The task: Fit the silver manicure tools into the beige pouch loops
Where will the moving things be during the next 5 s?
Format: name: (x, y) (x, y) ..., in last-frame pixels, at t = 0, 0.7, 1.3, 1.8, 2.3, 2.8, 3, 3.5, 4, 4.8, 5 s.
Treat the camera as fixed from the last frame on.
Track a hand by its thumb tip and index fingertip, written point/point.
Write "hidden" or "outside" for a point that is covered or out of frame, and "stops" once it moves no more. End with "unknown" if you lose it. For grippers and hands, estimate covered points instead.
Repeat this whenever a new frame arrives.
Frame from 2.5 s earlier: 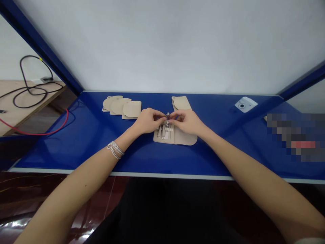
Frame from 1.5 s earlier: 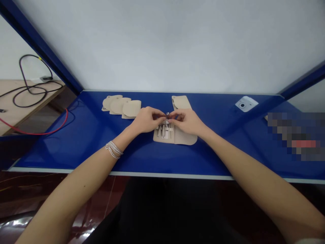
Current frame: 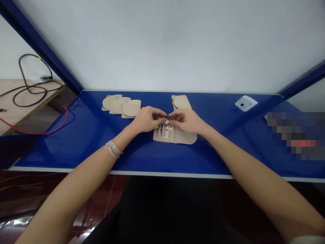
left hand: (166, 120)/(167, 118) (165, 120)/(170, 116) (166, 121)/(168, 119) (166, 119)/(167, 117) (165, 120)/(166, 118) (166, 119)/(166, 116) (167, 117)/(167, 115) (170, 121)/(173, 116) (169, 117)/(171, 110) (171, 116)/(169, 113) (171, 118)/(169, 113)
right hand: (170, 122)/(169, 121) (171, 124)/(170, 122) (171, 124)/(170, 122) (171, 122)/(170, 122) (170, 123)/(169, 121) (170, 123)/(169, 121) (171, 123)/(168, 121) (169, 122)/(170, 122) (168, 121)/(167, 115) (168, 120)/(167, 114) (169, 120)/(168, 112)

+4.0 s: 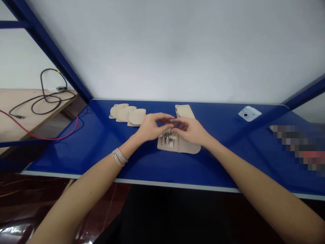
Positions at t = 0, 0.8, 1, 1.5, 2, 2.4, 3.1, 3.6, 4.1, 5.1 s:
left hand: (173, 126)/(175, 120) (175, 126)/(173, 123) (175, 128)/(174, 122) (174, 127)/(176, 121) (176, 127)/(177, 122) (176, 126)/(176, 123) (176, 126)/(176, 125) (176, 127)/(175, 126) (176, 127)/(175, 127) (175, 126)/(175, 123)
right hand: (172, 130)/(171, 124) (172, 129)/(172, 123) (173, 129)/(172, 121) (173, 130)/(172, 119) (173, 128)/(169, 122) (172, 129)/(174, 131) (170, 131)/(177, 135) (170, 132)/(178, 136) (170, 133)/(178, 136) (170, 132)/(175, 132)

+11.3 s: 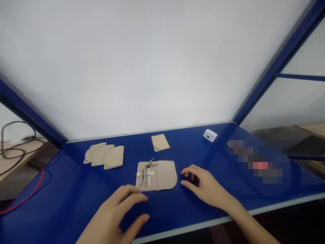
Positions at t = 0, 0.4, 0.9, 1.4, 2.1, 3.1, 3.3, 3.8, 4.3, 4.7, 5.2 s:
silver nail clipper: (150, 164) (151, 164) (150, 159) (146, 165) (145, 161) (150, 156) (150, 154) (149, 156) (143, 154) (150, 159) (150, 158)
right hand: (184, 181)/(182, 176) (166, 167)/(166, 161) (156, 160)/(155, 162) (155, 160)/(155, 163) (152, 164)/(153, 167) (151, 158)/(152, 159) (151, 157)/(153, 155) (150, 158)/(149, 157) (156, 155)/(158, 155) (149, 163)/(151, 162) (150, 163)/(153, 162)

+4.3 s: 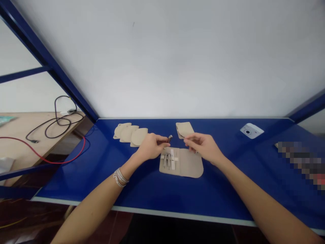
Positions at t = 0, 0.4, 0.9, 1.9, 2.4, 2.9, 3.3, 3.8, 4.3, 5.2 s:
silver nail clipper: (169, 138) (176, 144) (177, 143) (181, 144) (179, 144) (178, 145) (177, 146) (177, 148) (178, 144) (173, 151)
left hand: (171, 145)/(171, 146) (176, 150)/(175, 154) (177, 149)/(179, 152) (183, 149)/(181, 154) (179, 151)/(176, 158) (177, 152)/(176, 156) (177, 152)/(176, 154) (176, 153)/(175, 155) (177, 150)/(176, 154) (174, 158)/(170, 164)
right hand: (184, 141)/(184, 141) (176, 148)/(176, 148) (177, 148)/(179, 148) (180, 147)/(180, 146) (179, 148)/(179, 147) (179, 148)/(178, 146) (180, 147)/(177, 148) (180, 148)/(177, 148) (179, 146)/(178, 144) (176, 152)/(175, 151)

